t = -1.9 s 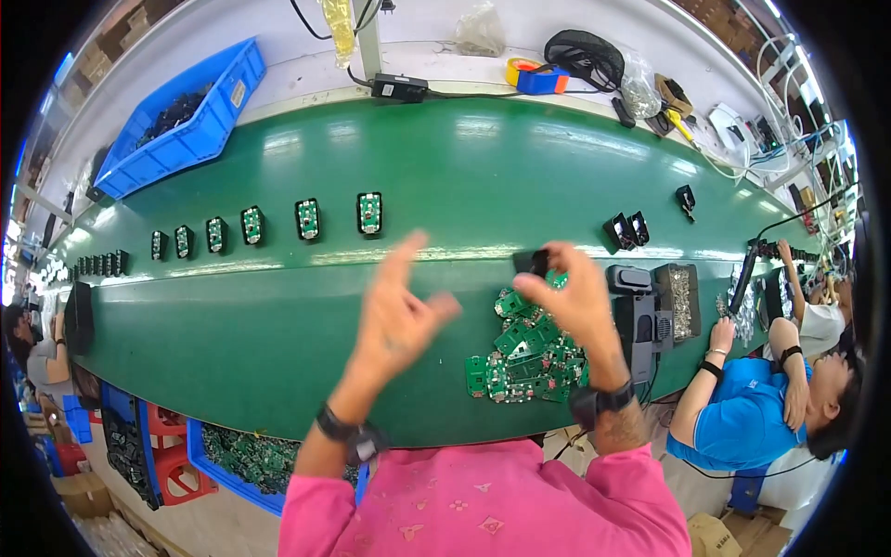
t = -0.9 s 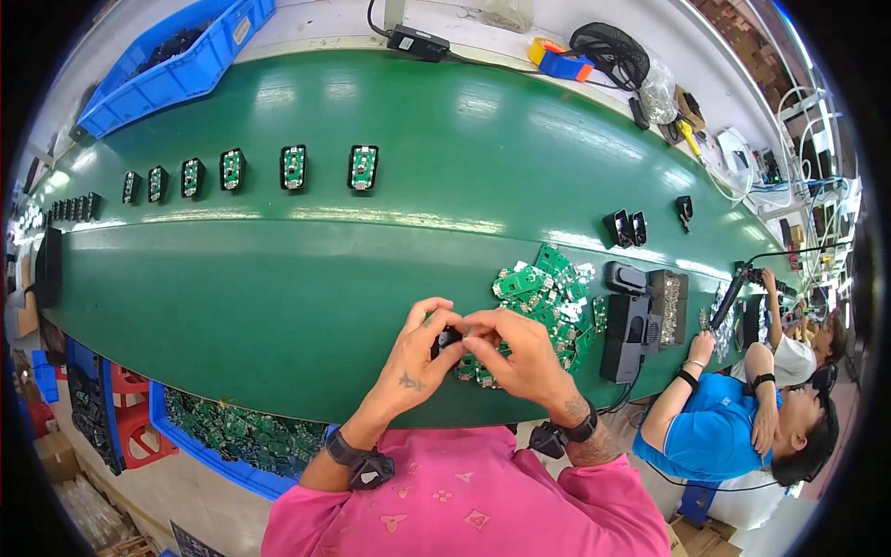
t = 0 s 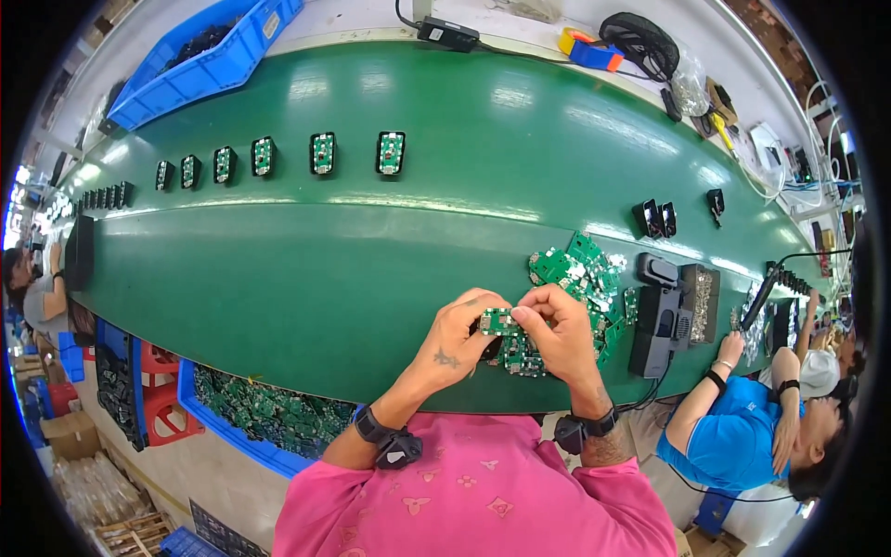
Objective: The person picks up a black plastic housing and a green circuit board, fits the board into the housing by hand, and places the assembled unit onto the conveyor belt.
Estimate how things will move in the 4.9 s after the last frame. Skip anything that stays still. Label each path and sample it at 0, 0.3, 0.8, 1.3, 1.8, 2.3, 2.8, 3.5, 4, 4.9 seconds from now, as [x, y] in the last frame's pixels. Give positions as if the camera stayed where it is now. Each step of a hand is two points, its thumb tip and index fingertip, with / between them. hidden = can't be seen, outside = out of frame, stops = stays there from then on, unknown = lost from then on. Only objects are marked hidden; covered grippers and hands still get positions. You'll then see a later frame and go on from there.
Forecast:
black plastic housing: [487, 338] [491, 340] [506, 312] [481, 310] [484, 307] [492, 295] [511, 316] [516, 322] [516, 318] [475, 287]
green circuit board: [501, 322] [510, 317] [509, 324] [483, 328] [483, 320] [510, 308] [520, 340] [519, 345] [509, 329] [492, 304]
left hand: [497, 327]/[505, 311] [501, 329]/[509, 315] [510, 348]/[517, 292] [482, 339]/[495, 287] [498, 323]/[495, 286] [498, 316]/[492, 260] [505, 342]/[521, 294] [505, 347]/[530, 304] [505, 342]/[535, 300] [488, 323]/[482, 264]
right hand: [516, 312]/[522, 308] [526, 306]/[531, 306] [522, 312]/[528, 310] [497, 323]/[496, 315] [495, 329]/[493, 320] [523, 333]/[524, 327] [529, 353]/[534, 355] [528, 360]/[533, 360] [527, 347]/[528, 350] [508, 314]/[496, 311]

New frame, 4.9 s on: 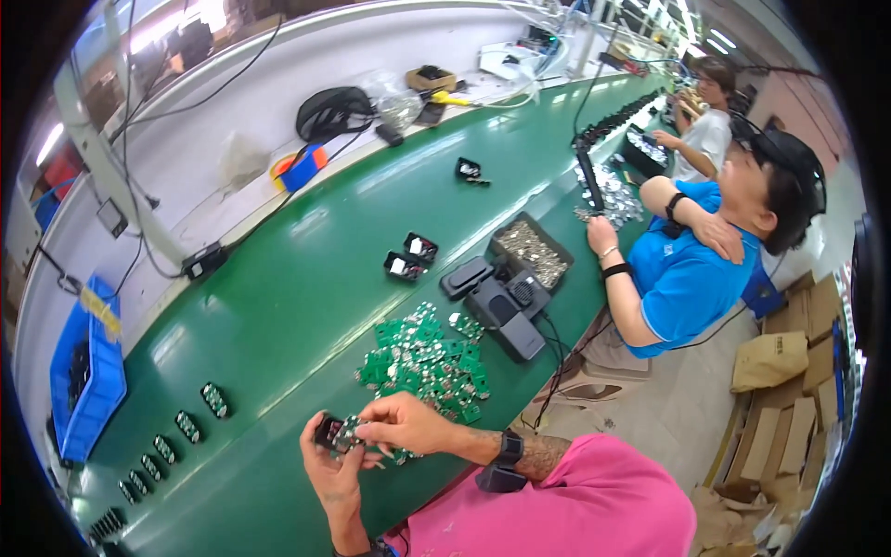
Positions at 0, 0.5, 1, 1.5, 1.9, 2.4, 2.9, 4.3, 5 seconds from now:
black plastic housing: [331, 432] [338, 431] [345, 428] [335, 433] [325, 440] [278, 405] [243, 383] [219, 397] [219, 397]
green circuit board: [349, 433] [345, 438] [350, 436] [340, 441] [309, 425] [278, 406] [243, 383] [219, 397] [219, 397]
black plastic housing: [404, 266] [404, 266] [404, 266] [404, 266] [404, 266] [404, 266] [404, 266] [345, 449] [361, 433]
left hand: [361, 445]/[324, 414] [346, 435]/[323, 407] [352, 440]/[332, 404] [345, 436]/[335, 413] [347, 449]/[333, 429] [275, 405]/[269, 387] [236, 380]/[232, 364] [334, 451]/[341, 443] [359, 450]/[358, 433]
right hand: [360, 432]/[357, 435] [354, 442]/[365, 442] [363, 429]/[382, 432] [357, 430]/[348, 408] [357, 442]/[331, 412] [348, 457]/[318, 442] [421, 351]/[422, 348] [386, 438]/[375, 425] [364, 426]/[385, 441]

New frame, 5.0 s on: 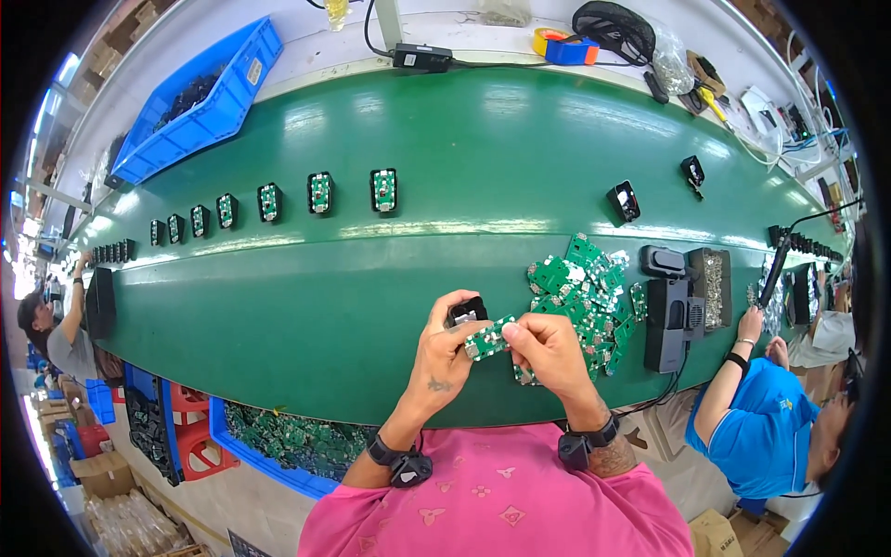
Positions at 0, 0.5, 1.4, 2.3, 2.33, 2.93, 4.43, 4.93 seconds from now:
black plastic housing: [468, 316] [481, 320] [503, 311] [515, 308] [510, 309] stops
green circuit board: [489, 338] [485, 329] [499, 322] [521, 325] [515, 325] [496, 323] [502, 315] [507, 315]
left hand: [479, 339]/[492, 323] [492, 345]/[475, 285] [502, 334]/[497, 290] [506, 342]/[535, 303] [504, 341]/[531, 302] [499, 342]/[491, 289] [493, 313]/[490, 281] [498, 311]/[499, 285]
right hand: [510, 323]/[510, 349] [501, 324]/[512, 339] [511, 335]/[512, 329] [525, 346]/[530, 344] [522, 345]/[528, 345] [519, 322]/[516, 318] [515, 324]/[526, 333] [522, 320]/[523, 278]

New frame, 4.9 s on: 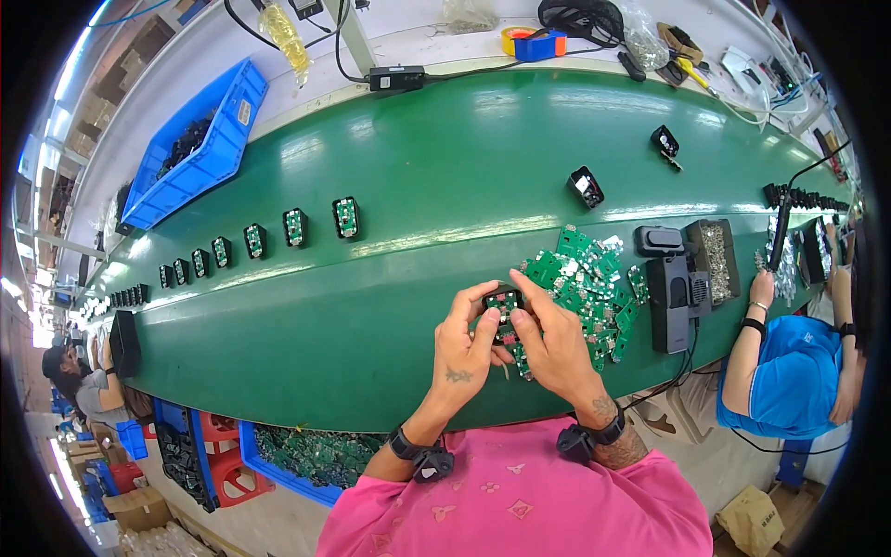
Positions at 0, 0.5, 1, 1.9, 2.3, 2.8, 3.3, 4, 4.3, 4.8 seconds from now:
black plastic housing: [503, 312] [502, 290] [480, 283] [480, 291] [484, 294] [503, 301] [505, 305] [512, 313] stops
green circuit board: [503, 313] [487, 298] [472, 284] [476, 293] [478, 295] [486, 305] [490, 313] [509, 314] stops
left hand: [493, 310]/[493, 285] [490, 310]/[490, 283] [464, 280]/[479, 278] [475, 291]/[473, 274] [472, 289]/[478, 287] [478, 293]/[497, 271] [473, 294]/[508, 275] [496, 312]/[501, 270] [497, 313]/[498, 274] [495, 313]/[496, 276]
right hand: [516, 316]/[513, 276] [509, 315]/[502, 279] [513, 308]/[506, 263] [499, 325]/[502, 264] [496, 343]/[497, 272] [507, 325]/[515, 260] [505, 329]/[513, 269] [514, 331]/[518, 270] stops

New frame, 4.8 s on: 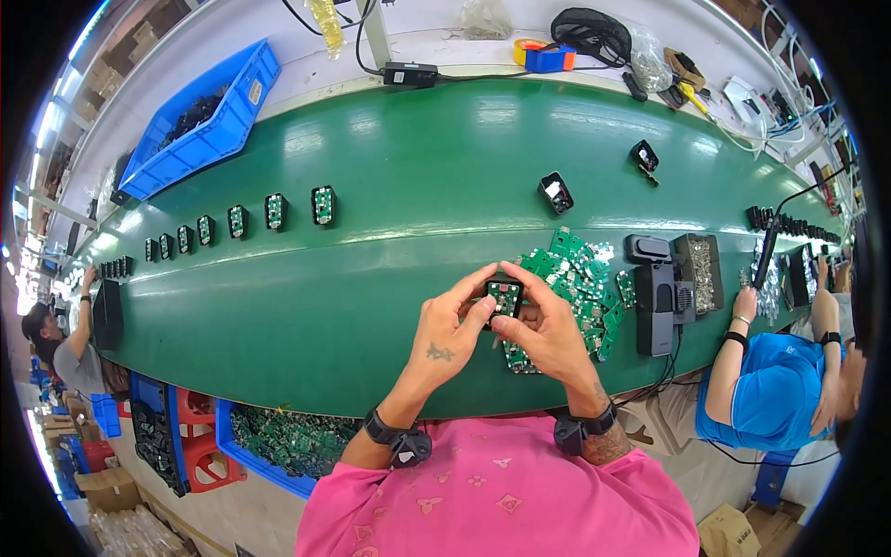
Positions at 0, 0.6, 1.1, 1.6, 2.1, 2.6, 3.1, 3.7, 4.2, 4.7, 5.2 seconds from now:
black plastic housing: [503, 299] [505, 297] [494, 282] [484, 294] [480, 297] [350, 300] [323, 310] stops
green circuit board: [503, 301] [505, 303] [489, 300] [474, 297] [402, 300] [347, 302] [321, 312] stops
black plastic housing: [555, 192] [555, 192] [555, 192] [555, 192] [555, 192] [555, 192] [408, 283] [417, 313] [405, 310] [419, 315] [416, 297]
green circuit board: hidden hidden hidden hidden hidden hidden hidden hidden [537, 257] [483, 305] [479, 311]
left hand: [488, 302]/[491, 267] [495, 306]/[498, 267] [483, 297]/[485, 263] [471, 284]/[486, 263] [440, 274]/[490, 266] [362, 303]/[336, 284] [448, 338]/[410, 286] [460, 339]/[469, 329] [465, 320]/[469, 323] [483, 320]/[489, 325] [482, 322]/[468, 275]
right hand: [501, 324]/[505, 269] [508, 307]/[508, 263] [499, 301]/[498, 270] [479, 335]/[490, 262] [488, 332]/[475, 276] [541, 236]/[561, 191] [464, 321]/[476, 272] [473, 335]/[483, 330] [532, 263]/[535, 248] [504, 315]/[497, 301] [508, 325]/[489, 313]

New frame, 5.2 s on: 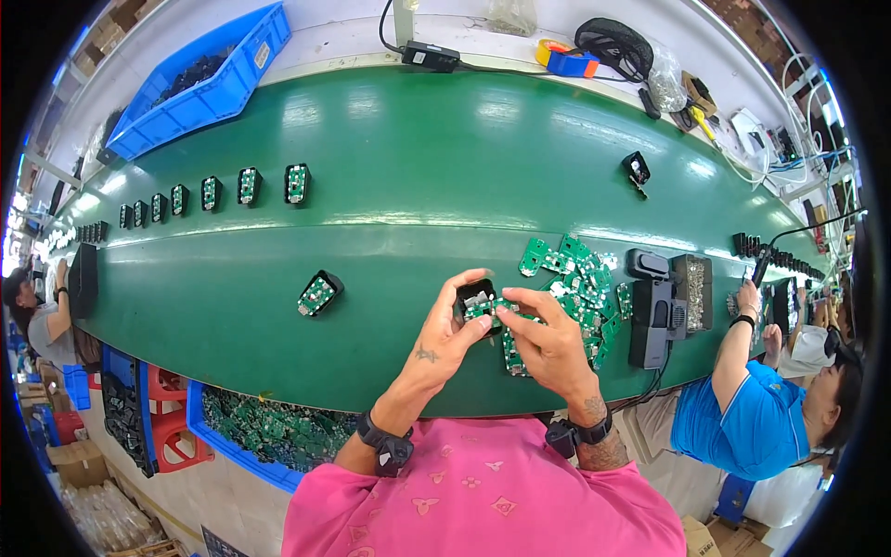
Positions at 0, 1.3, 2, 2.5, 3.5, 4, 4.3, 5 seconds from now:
black plastic housing: [476, 302] [496, 307] [488, 306] [487, 316] [497, 310] [520, 326] [516, 320] [509, 290]
green circuit board: [489, 311] [509, 320] [497, 318] [501, 323] [497, 316] hidden hidden hidden
left hand: [491, 322]/[479, 272] [494, 333]/[506, 284] [493, 334]/[489, 282] [494, 337]/[498, 293] [488, 314]/[489, 280] [502, 339]/[508, 316] [501, 333]/[514, 313] [492, 284]/[492, 259]
right hand: [516, 327]/[500, 313] [517, 333]/[520, 331] [510, 315]/[510, 306] [515, 311]/[511, 328] [511, 319]/[519, 331] [514, 333]/[520, 295] [504, 335]/[522, 295] [507, 290]/[511, 253]

